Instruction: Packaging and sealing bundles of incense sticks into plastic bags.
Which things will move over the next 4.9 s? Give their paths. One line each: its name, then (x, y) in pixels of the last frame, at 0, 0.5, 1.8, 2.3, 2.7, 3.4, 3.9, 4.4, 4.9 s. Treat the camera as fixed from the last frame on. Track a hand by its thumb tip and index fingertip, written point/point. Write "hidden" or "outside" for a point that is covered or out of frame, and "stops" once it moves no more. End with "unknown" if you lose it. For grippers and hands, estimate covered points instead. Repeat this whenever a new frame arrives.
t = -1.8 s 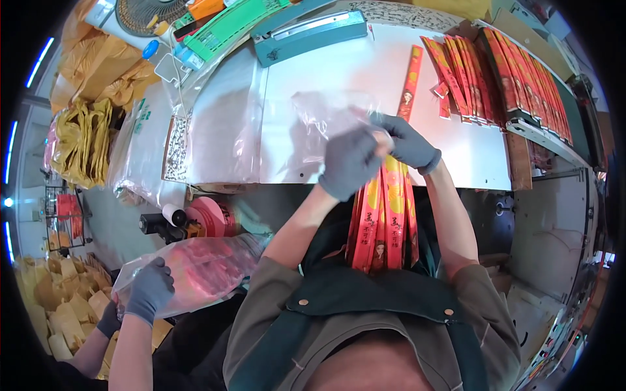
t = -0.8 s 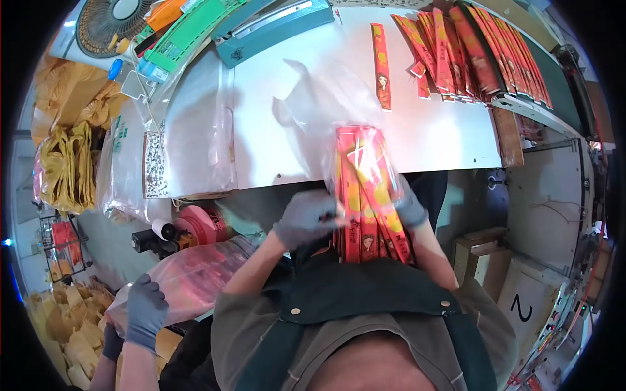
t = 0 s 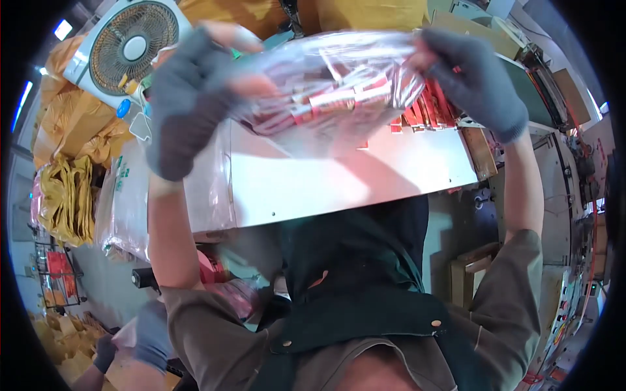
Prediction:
bundle of red incense packets: (328, 103) (300, 129) (255, 165) (250, 137) (250, 137) hidden hidden hidden hidden
clear plastic bag: (328, 88) (295, 120) (252, 160) (251, 130) (251, 130) hidden hidden hidden hidden
bundle of red incense packets: (428, 108) (428, 108) (428, 108) (413, 76) (407, 90) (367, 120) (390, 212) (394, 204) (341, 222)
left hand: (260, 58)/(245, 58) (297, 127)/(282, 97) (233, 141)/(217, 134) (336, 72)/(350, 86) (368, 99)/(364, 96) (369, 177)/(356, 128) (404, 199)/(388, 161) (350, 130)/(345, 124) (314, 210)/(313, 205)
right hand: (419, 65)/(421, 54) (270, 70)/(271, 52) (337, 68)/(347, 39) (391, 75)/(415, 71) (374, 100)/(395, 92) (376, 170)/(388, 91) (402, 165)/(382, 131) (382, 163)/(374, 162) (319, 174)/(320, 176)

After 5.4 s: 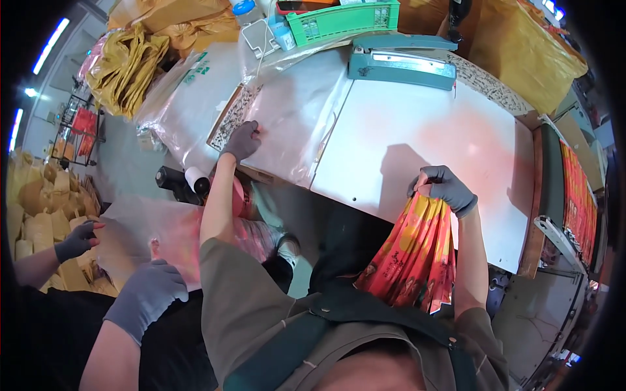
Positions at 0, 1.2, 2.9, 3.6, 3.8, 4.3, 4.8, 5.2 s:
bundle of red incense packets: (416, 249) (409, 252) (405, 247) (417, 247) (413, 239) (420, 241) (500, 153) (488, 161)
clear plastic bag: (289, 122) (379, 136) (397, 148) (420, 195) (416, 214) (422, 217) (498, 132) (487, 152)
left hand: (255, 138)/(255, 134) (385, 188)/(385, 182) (386, 179)/(387, 180) (406, 254)/(383, 252) (390, 278)/(372, 273) (393, 289)/(379, 283) (485, 65)/(468, 68) (474, 115)/(496, 100)
right hand: (418, 191)/(418, 192) (399, 183)/(391, 178) (408, 181)/(397, 160) (432, 244)/(430, 211) (420, 281)/(421, 243) (422, 284)/(432, 254) (552, 170)/(553, 165) (479, 143)/(486, 107)

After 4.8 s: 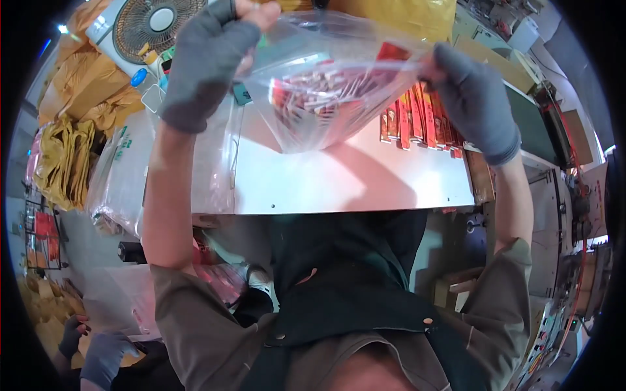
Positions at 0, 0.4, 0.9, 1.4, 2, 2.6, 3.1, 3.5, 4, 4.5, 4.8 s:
bundle of red incense packets: (328, 96) (326, 111) (308, 114) (295, 111) (277, 139) (260, 156) hidden hidden hidden hidden hidden
clear plastic bag: (331, 80) (329, 103) (305, 106) (293, 105) (276, 132) (260, 150) hidden hidden hidden hidden hidden
bundle of red incense packets: (416, 117) (416, 117) (416, 117) (416, 117) (390, 97) (416, 94) (404, 97) (365, 195) (365, 123) (338, 223) (313, 220)
left hand: (276, 36)/(269, 48) (301, 81)/(305, 56) (299, 95)/(299, 89) (271, 97)/(273, 90) (264, 148)/(266, 142) (377, 163)/(366, 135) (376, 91)/(362, 84) (363, 195)/(360, 182) (356, 180)/(340, 125) (362, 194)/(359, 164) (236, 185)/(235, 166)
right hand: (424, 80)/(422, 75) (335, 101)/(327, 67) (295, 22)/(305, 4) (303, 39)/(311, 40) (370, 82)/(372, 61) (410, 101)/(423, 82) (399, 94)/(426, 88) (381, 206)/(382, 174) (367, 178)/(386, 103) (352, 175)/(336, 155) (309, 174)/(304, 178)

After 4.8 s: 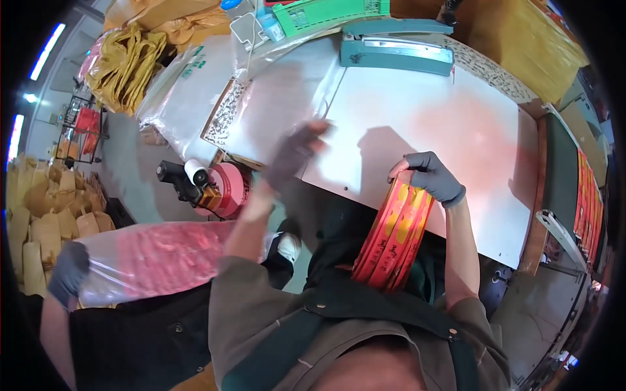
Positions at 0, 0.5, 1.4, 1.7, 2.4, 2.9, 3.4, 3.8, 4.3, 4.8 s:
bundle of red incense packets: (395, 233) (394, 232) (393, 235) (390, 237) (394, 237) (402, 243) (394, 229) (466, 135) (444, 144) (416, 116)
clear plastic bag: hidden (288, 116) (310, 101) (359, 121) (374, 138) (395, 142) (393, 208) (481, 135) (451, 133) (417, 104)
left hand: (317, 152)/(323, 131) (255, 121)/(253, 120) (309, 128)/(304, 127) (365, 155)/(362, 152) (381, 170)/(383, 163) (414, 175)/(410, 170) (355, 274)/(354, 267) (425, 78)/(418, 70) (436, 106)/(443, 88) (411, 91)/(408, 80)
right hand: (402, 178)/(394, 178) (400, 176)/(391, 175) (399, 174)/(392, 173) (383, 169)/(374, 159) (401, 174)/(397, 173) (415, 181)/(409, 160) (396, 271)/(401, 242) (529, 185)/(528, 169) (456, 133)/(462, 106) (426, 18)/outside

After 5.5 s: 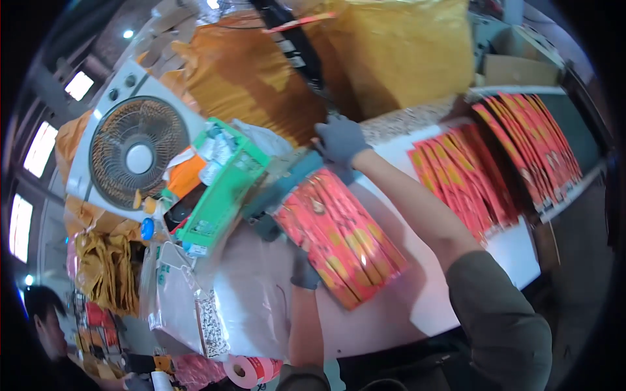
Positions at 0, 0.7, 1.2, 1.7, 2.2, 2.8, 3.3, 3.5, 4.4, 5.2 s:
bundle of red incense packets: (338, 238) (318, 275) stops
clear plastic bag: (333, 230) (316, 265) stops
bundle of red incense packets: (460, 184) (467, 183) (468, 201) (428, 331) (439, 296) (413, 366) (396, 363) (398, 361) (403, 366) (403, 365)
clear plastic bag: hidden hidden hidden hidden hidden hidden (255, 301) (255, 296) (254, 294) (321, 312)
left hand: (304, 239)/(305, 227) (384, 217)/(375, 199) (426, 180)/(400, 161) (425, 337)/(423, 314) (437, 339)/(438, 305) (413, 343)/(408, 301) (238, 322)/(233, 320) (240, 322)/(236, 319) (243, 310)/(240, 309) (341, 329)/(344, 325)
right hand: (311, 143)/(318, 135) (520, 133)/(526, 130) (466, 154)/(486, 140) (451, 337)/(455, 288) (448, 357)/(476, 244) (404, 341)/(388, 332) (371, 326)/(370, 324) (374, 324)/(373, 321) (379, 318)/(376, 319) (368, 324)/(364, 322)

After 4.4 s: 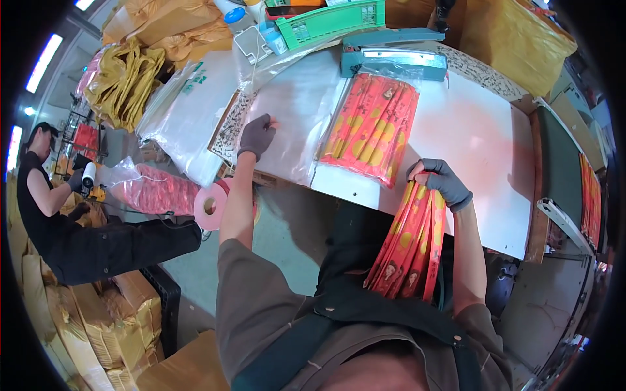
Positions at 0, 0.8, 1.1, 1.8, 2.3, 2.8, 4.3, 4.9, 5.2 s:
bundle of red incense packets: (411, 240) (407, 243) (414, 244) (420, 244) (394, 235) (420, 205) (402, 115) (393, 123) (406, 133)
clear plastic bag: (295, 117) (371, 143) (369, 128) (382, 147) (399, 174) (430, 191) (401, 107) (394, 113) (408, 127)
bundle of red incense packets: hidden (583, 194) (583, 194) (583, 194) (583, 194) (583, 194) (583, 194) (583, 194) (565, 167)
teal heat sealer: (393, 57) (393, 57) (393, 57) (393, 57) (393, 57) (393, 57) (395, 57) (405, 53) (409, 61)
left hand: (275, 127)/(271, 126) (378, 169)/(382, 168) (384, 157)/(381, 157) (405, 149)/(402, 148) (378, 216)/(376, 211) (375, 176)/(381, 164) (386, 80)/(388, 78) (380, 83)/(375, 71) (420, 103)/(427, 76)
right hand: (415, 179)/(410, 180) (403, 178)/(398, 178) (416, 181)/(410, 180) (433, 187)/(423, 177) (424, 213)/(417, 186) (464, 219)/(469, 199) (426, 38)/(434, 42) (443, 53)/(450, 44) (559, 136)/(571, 142)

